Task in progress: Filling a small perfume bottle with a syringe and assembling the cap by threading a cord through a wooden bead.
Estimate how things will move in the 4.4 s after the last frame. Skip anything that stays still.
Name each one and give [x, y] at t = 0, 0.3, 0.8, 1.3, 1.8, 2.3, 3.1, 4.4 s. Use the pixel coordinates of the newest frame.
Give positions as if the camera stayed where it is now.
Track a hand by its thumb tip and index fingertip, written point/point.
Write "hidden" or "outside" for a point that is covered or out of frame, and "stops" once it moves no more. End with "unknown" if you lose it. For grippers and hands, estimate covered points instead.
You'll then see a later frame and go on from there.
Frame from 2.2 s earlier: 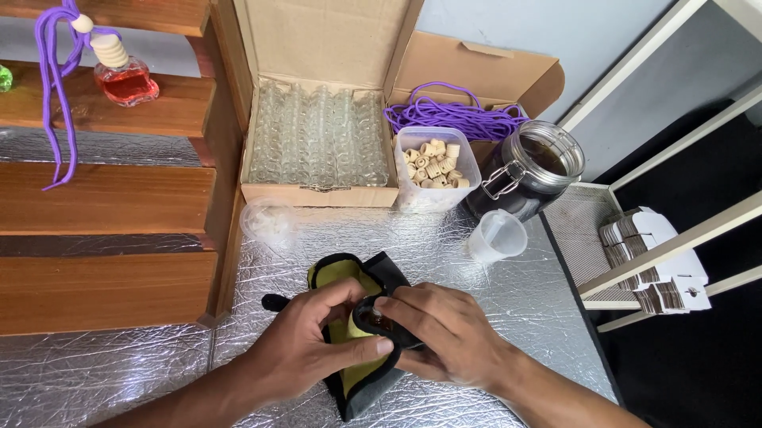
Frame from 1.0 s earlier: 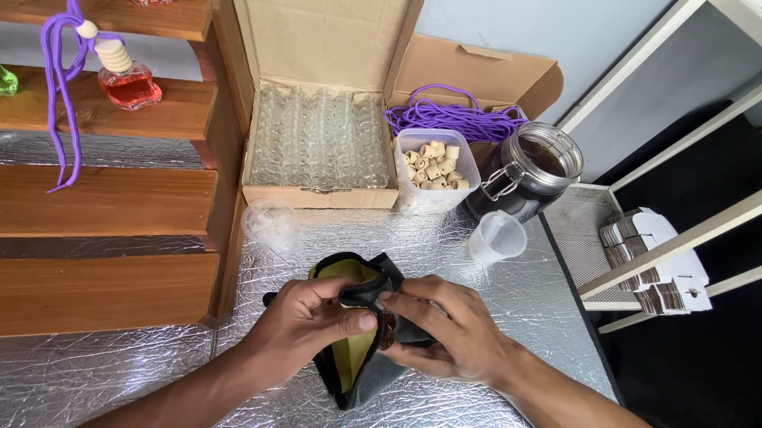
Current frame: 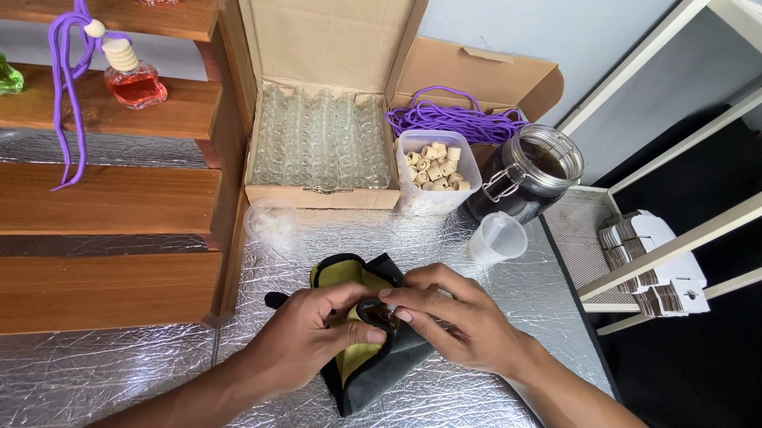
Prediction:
small amber perfume bottle: [383, 316] [383, 301] [385, 304] [380, 312] [388, 307] [381, 300] [372, 289] [379, 302]
left hand: [386, 335]/[394, 309] [372, 328]/[378, 287] [364, 327]/[372, 276] [373, 335]/[379, 302] [333, 311]/[353, 298] [366, 325]/[372, 281] [356, 315]/[364, 261] [354, 296]/[364, 276]
right hand: [405, 316]/[387, 295] [409, 303]/[400, 283] [409, 297]/[396, 286] [403, 303]/[388, 294] [404, 298]/[392, 290] [402, 295]/[391, 286] [396, 306]/[391, 291] [399, 305]/[392, 287]

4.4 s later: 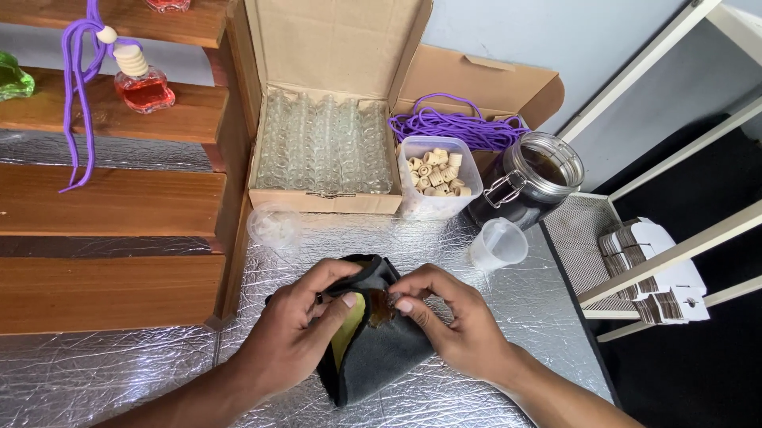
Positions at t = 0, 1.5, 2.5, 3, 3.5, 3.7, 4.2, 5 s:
grey and yellow cloth: [367, 336] [351, 331] [350, 333] [340, 343] [257, 385] [184, 399] [141, 360] [141, 360]
small amber perfume bottle: [381, 306] [397, 256] [395, 261] [395, 261] [395, 261] [395, 261] [398, 258] [400, 253]
left hand: [357, 300]/[367, 280] [388, 386]/[385, 361] [381, 370]/[382, 365] [398, 412]/[408, 323] outside/[339, 372] outside/[263, 379] [360, 328]/[375, 308] [401, 261]/[408, 234]
right hand: [401, 309]/[394, 291] [407, 264]/[396, 245] [397, 294]/[404, 293] [394, 299]/[387, 293] [409, 297]/[399, 293] [428, 261]/[421, 255] [402, 276]/[409, 246] [416, 267]/[408, 249]

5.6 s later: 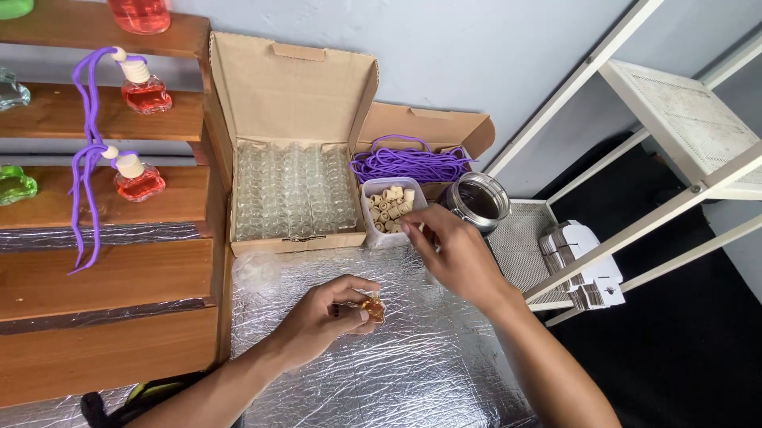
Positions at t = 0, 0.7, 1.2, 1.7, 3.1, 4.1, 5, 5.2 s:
small amber perfume bottle: [371, 309] [364, 299] [365, 302] [354, 281] [339, 261] [350, 271] [363, 282] [349, 271]
wooden bottle cap: hidden hidden [392, 223] [389, 274] [376, 274] [376, 279] stops
left hand: [370, 315]/[380, 291] [360, 309]/[372, 277] [360, 310]/[373, 282] [349, 290]/[358, 265] [332, 272]/[337, 243] [342, 279]/[350, 252] [352, 291]/[362, 266] [340, 281]/[348, 254]
right hand: [405, 232]/[400, 223] [378, 221]/[372, 219] [386, 228]/[387, 224] [388, 285]/[382, 271] [383, 284]/[374, 263] [386, 280]/[370, 269] stops

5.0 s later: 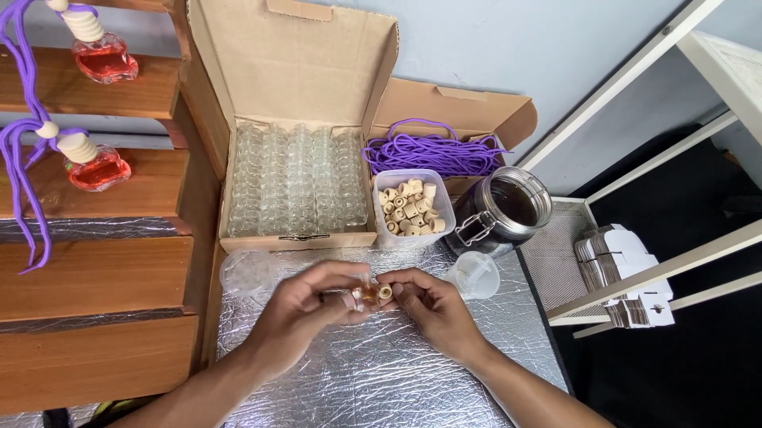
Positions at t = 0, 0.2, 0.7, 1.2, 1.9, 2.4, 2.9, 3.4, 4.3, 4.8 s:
small amber perfume bottle: [368, 294] [352, 280] [356, 289] [354, 284] [378, 339] [375, 328] [374, 322] [371, 316] [357, 285] [372, 331]
left hand: [354, 305]/[368, 274] [341, 292]/[351, 260] [348, 296]/[362, 269] [346, 293]/[357, 263] [369, 341]/[389, 317] [366, 333]/[387, 308] [362, 329]/[382, 305] [360, 324]/[380, 298] [350, 296]/[359, 263] [362, 337]/[383, 306]
right hand: [396, 294]/[379, 280] [395, 292]/[376, 279] [393, 297]/[377, 281] [391, 307]/[381, 274] [389, 309]/[392, 289] [390, 312]/[384, 285] [394, 308]/[391, 286] [388, 311]/[381, 287] [405, 302]/[393, 291] [453, 239]/[438, 226]

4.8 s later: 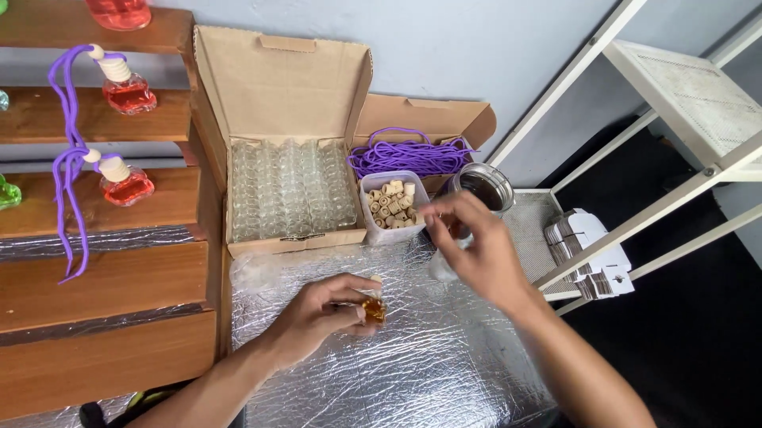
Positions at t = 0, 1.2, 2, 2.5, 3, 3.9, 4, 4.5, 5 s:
small amber perfume bottle: [373, 310] [337, 266] [365, 307] [346, 268] [341, 263] [349, 265] [349, 265] [356, 266] [356, 266]
wooden bottle cap: [376, 279] [376, 279] [376, 279] [376, 279] [376, 279] [376, 279] [376, 279] [376, 279] [367, 292]
single purple cord: hidden [352, 161] [384, 287] [377, 364] stops
left hand: [364, 316]/[380, 289] [332, 275]/[336, 242] [356, 311]/[375, 285] [344, 281]/[344, 248] [336, 272]/[338, 242] [342, 279]/[340, 271] [339, 279]/[339, 273] [334, 278]/[336, 276] [354, 299]/[359, 284]
right hand: [432, 223]/[419, 214] [354, 170]/[355, 166] [410, 344]/[407, 345] [387, 387]/[386, 378] [367, 292]/[364, 269] [361, 272]/[363, 264] [359, 274]/[362, 266] [371, 272]/[369, 267] [374, 295]/[369, 283]

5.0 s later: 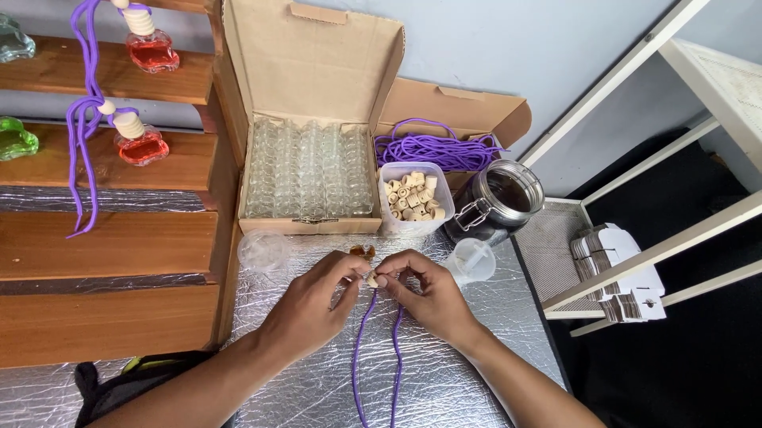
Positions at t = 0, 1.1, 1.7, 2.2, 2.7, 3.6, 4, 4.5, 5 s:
wooden bottle cap: [373, 281] [373, 284] [373, 285] [363, 266] [366, 273] [371, 274] [370, 274] [374, 281] [374, 286]
left hand: [359, 287]/[365, 272] [367, 298]/[369, 276] [366, 300]/[372, 276] [362, 272]/[366, 257] [361, 271]/[371, 263] [369, 287]/[371, 266] [371, 291]/[371, 267] [373, 296]/[373, 275] [379, 304]/[380, 286]
right hand: [379, 285]/[375, 271] [380, 291]/[376, 275] [382, 293]/[380, 272] [371, 302]/[369, 291] [385, 301]/[385, 292] [395, 284]/[390, 274] [389, 284]/[386, 268] [386, 285]/[383, 273] [383, 290]/[376, 277]

